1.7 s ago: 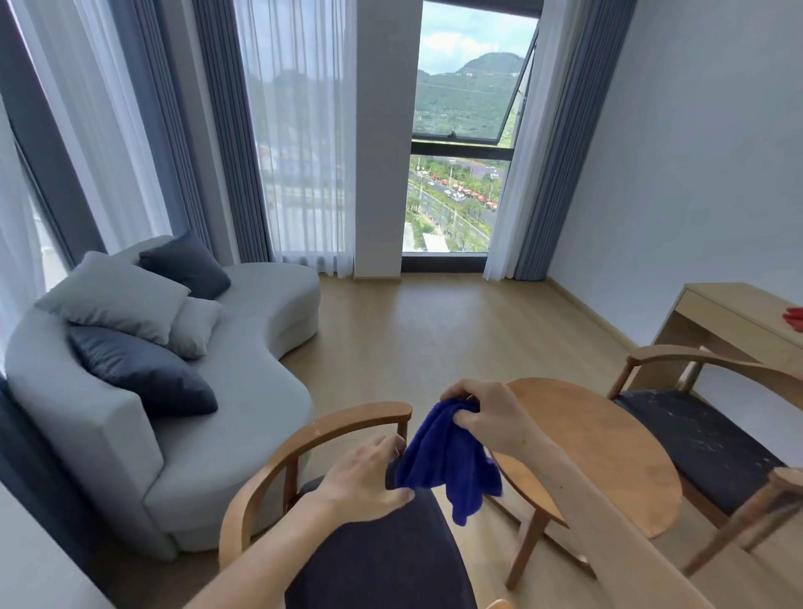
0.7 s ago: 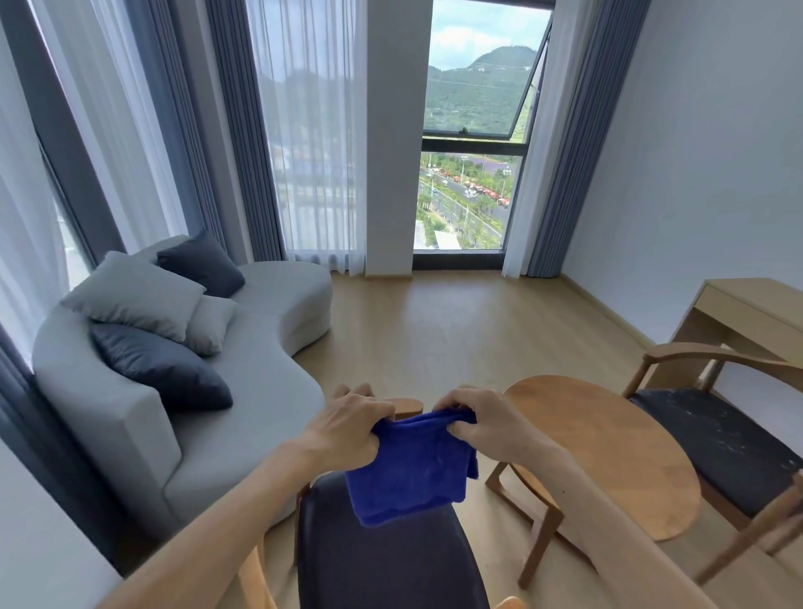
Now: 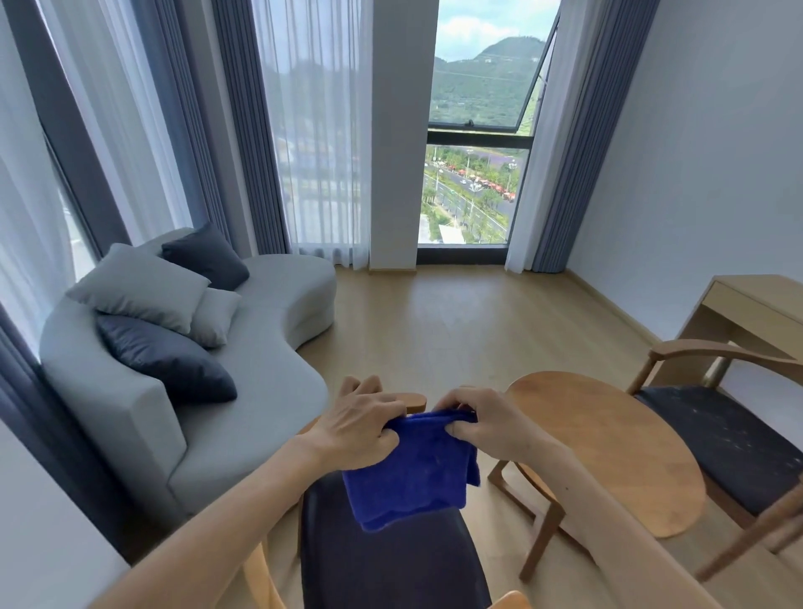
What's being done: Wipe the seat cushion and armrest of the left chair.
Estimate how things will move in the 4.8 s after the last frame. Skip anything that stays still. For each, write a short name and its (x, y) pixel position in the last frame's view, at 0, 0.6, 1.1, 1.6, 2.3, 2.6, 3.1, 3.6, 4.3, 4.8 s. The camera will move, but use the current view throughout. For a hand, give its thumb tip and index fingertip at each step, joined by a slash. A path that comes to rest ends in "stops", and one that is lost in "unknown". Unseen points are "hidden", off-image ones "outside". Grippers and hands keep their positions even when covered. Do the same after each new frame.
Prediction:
blue cleaning cloth: (412, 471) (413, 469) (422, 467) (420, 455) (405, 557) (400, 600) outside outside outside outside
left hand: (390, 422)/(400, 429) (416, 435)/(406, 431) (423, 424)/(422, 403) (423, 407)/(415, 380) (373, 505)/(360, 487) (297, 574)/(299, 566) outside/(287, 606) (307, 586)/(290, 606) stops
right hand: (453, 417)/(431, 415) (441, 422)/(425, 415) (445, 411)/(432, 403) (416, 427)/(419, 388) (391, 547)/(396, 500) outside/(397, 565) outside outside outside outside

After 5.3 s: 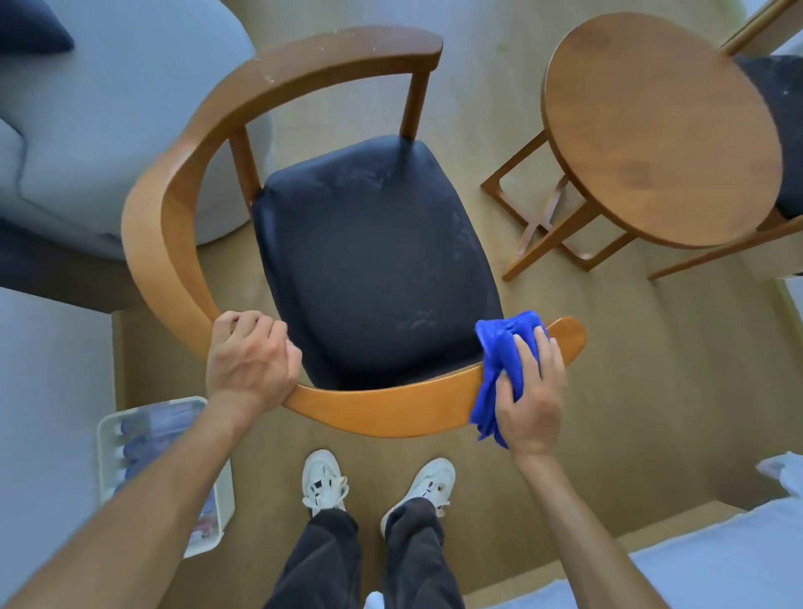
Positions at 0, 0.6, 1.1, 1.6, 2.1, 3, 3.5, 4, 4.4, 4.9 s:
blue cleaning cloth: (507, 370) (337, 398) (292, 375) (194, 320) (182, 283) (158, 247) (150, 193) (166, 173) (153, 153) (197, 113)
left hand: (280, 332)/(266, 349) (379, 399)/(360, 366) (323, 387)/(326, 374) (250, 343)/(250, 330) (219, 314)/(224, 302) (198, 258)/(204, 257) (184, 219)/(141, 166) (171, 190)/(194, 151) (129, 188)/(102, 150) (182, 150)/(169, 149)
right hand: (512, 369)/(518, 341) (435, 367)/(424, 345) (434, 364)/(430, 371) (434, 364)/(431, 377) (430, 366)/(432, 377) (426, 367)/(434, 378) unknown

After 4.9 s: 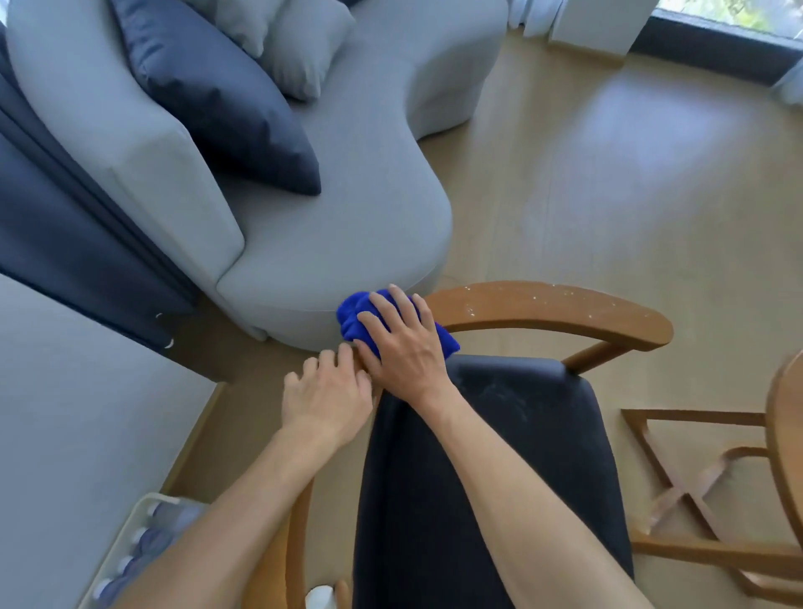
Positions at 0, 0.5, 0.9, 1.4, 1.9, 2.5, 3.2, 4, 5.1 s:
blue cleaning cloth: (389, 324) (641, 319) (475, 290) (668, 334) (474, 287) (486, 291) (564, 298) (523, 289) (363, 358)
left hand: (359, 362)/(347, 346) (409, 303)/(392, 307) (409, 303)/(396, 316) (414, 301)/(401, 317) (413, 302)/(401, 318) (410, 303)/(398, 317) (413, 299)/(396, 310) (413, 299)/(395, 307) (369, 302)/(357, 279)
right hand: (362, 332)/(372, 323) (625, 299)/(641, 290) (457, 302)/(461, 280) (685, 310)/(689, 308) (462, 295)/(468, 279) (460, 285)/(474, 270) (542, 281)/(558, 274) (499, 284)/(516, 269) (345, 319)/(333, 308)

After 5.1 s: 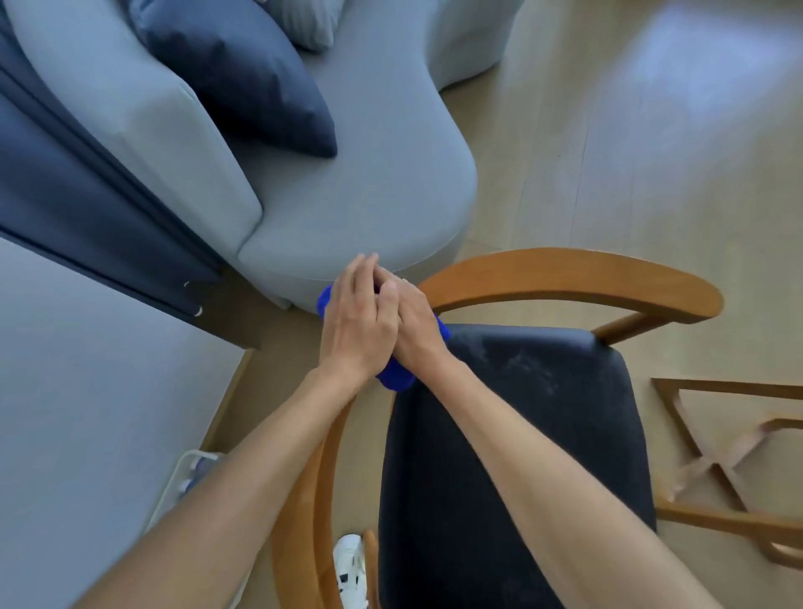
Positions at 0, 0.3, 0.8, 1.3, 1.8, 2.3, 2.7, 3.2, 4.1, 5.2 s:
blue cleaning cloth: (383, 333) (399, 332) (308, 475) (347, 381) (305, 509) (298, 510) outside outside outside outside
left hand: (387, 276)/(375, 250) (437, 298)/(383, 286) (356, 483)/(277, 433) (378, 382)/(335, 333) (348, 514)/(275, 475) (340, 540)/(296, 474) outside outside outside outside
right hand: (363, 292)/(351, 280) (486, 275)/(488, 249) (483, 275)/(485, 247) (481, 274)/(485, 243) (374, 528)/(376, 472) outside outside outside outside outside

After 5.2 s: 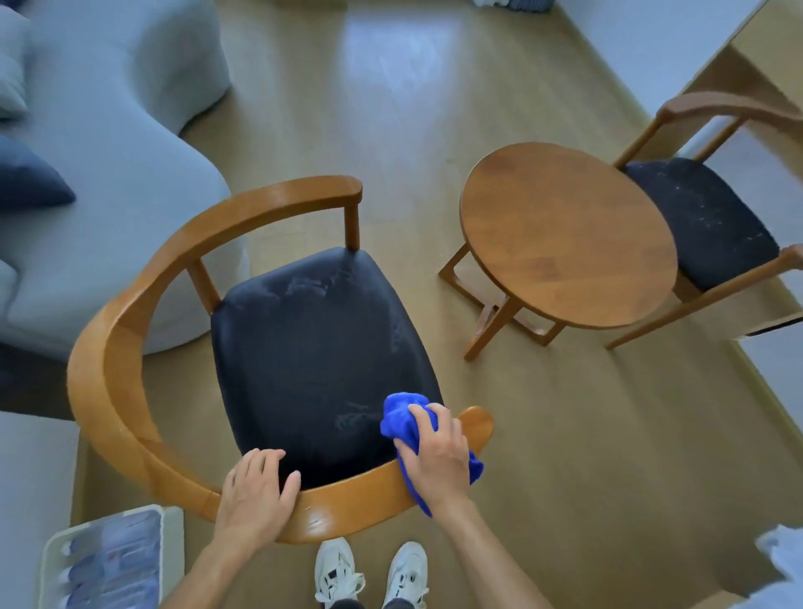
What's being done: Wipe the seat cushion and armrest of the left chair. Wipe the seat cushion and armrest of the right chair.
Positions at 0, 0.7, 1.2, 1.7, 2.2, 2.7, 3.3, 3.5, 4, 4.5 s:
blue cleaning cloth: (423, 442) (642, 305) outside outside outside outside outside outside outside (746, 158)
left hand: (293, 467)/(284, 453) (636, 275)/(656, 266) outside outside outside outside outside outside outside (712, 171)/(696, 173)
right hand: (394, 451)/(409, 420) (690, 312)/(679, 249) outside outside outside outside outside outside outside (752, 157)/(739, 143)

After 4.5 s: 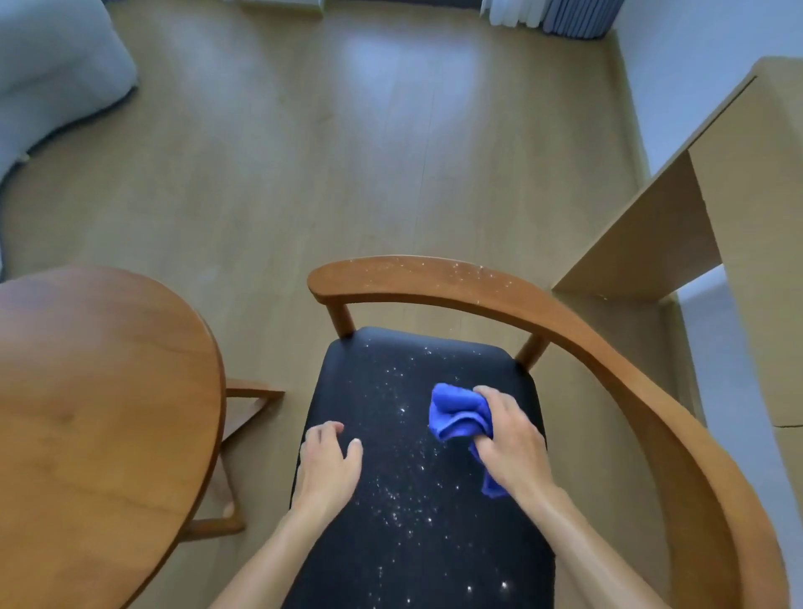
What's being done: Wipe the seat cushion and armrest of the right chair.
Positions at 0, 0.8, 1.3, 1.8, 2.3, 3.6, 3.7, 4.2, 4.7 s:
blue cleaning cloth: (468, 428) (424, 404) (446, 373) (370, 512) (331, 557) (373, 386) (372, 379) (491, 371) (501, 421)
left hand: (355, 434)/(344, 420) (328, 416)/(326, 385) (322, 419)/(326, 385) (313, 418)/(328, 387) (301, 403)/(312, 382) (387, 390)/(370, 372) (376, 383)/(367, 364) (384, 435)/(366, 400) (394, 445)/(381, 404)
right hand: (485, 432)/(475, 387) (416, 423)/(417, 391) (444, 384)/(431, 354) (374, 500)/(352, 502) (322, 555)/(311, 563) (395, 408)/(398, 376) (382, 411)/(384, 376) (493, 389)/(488, 359) (510, 425)/(494, 412)

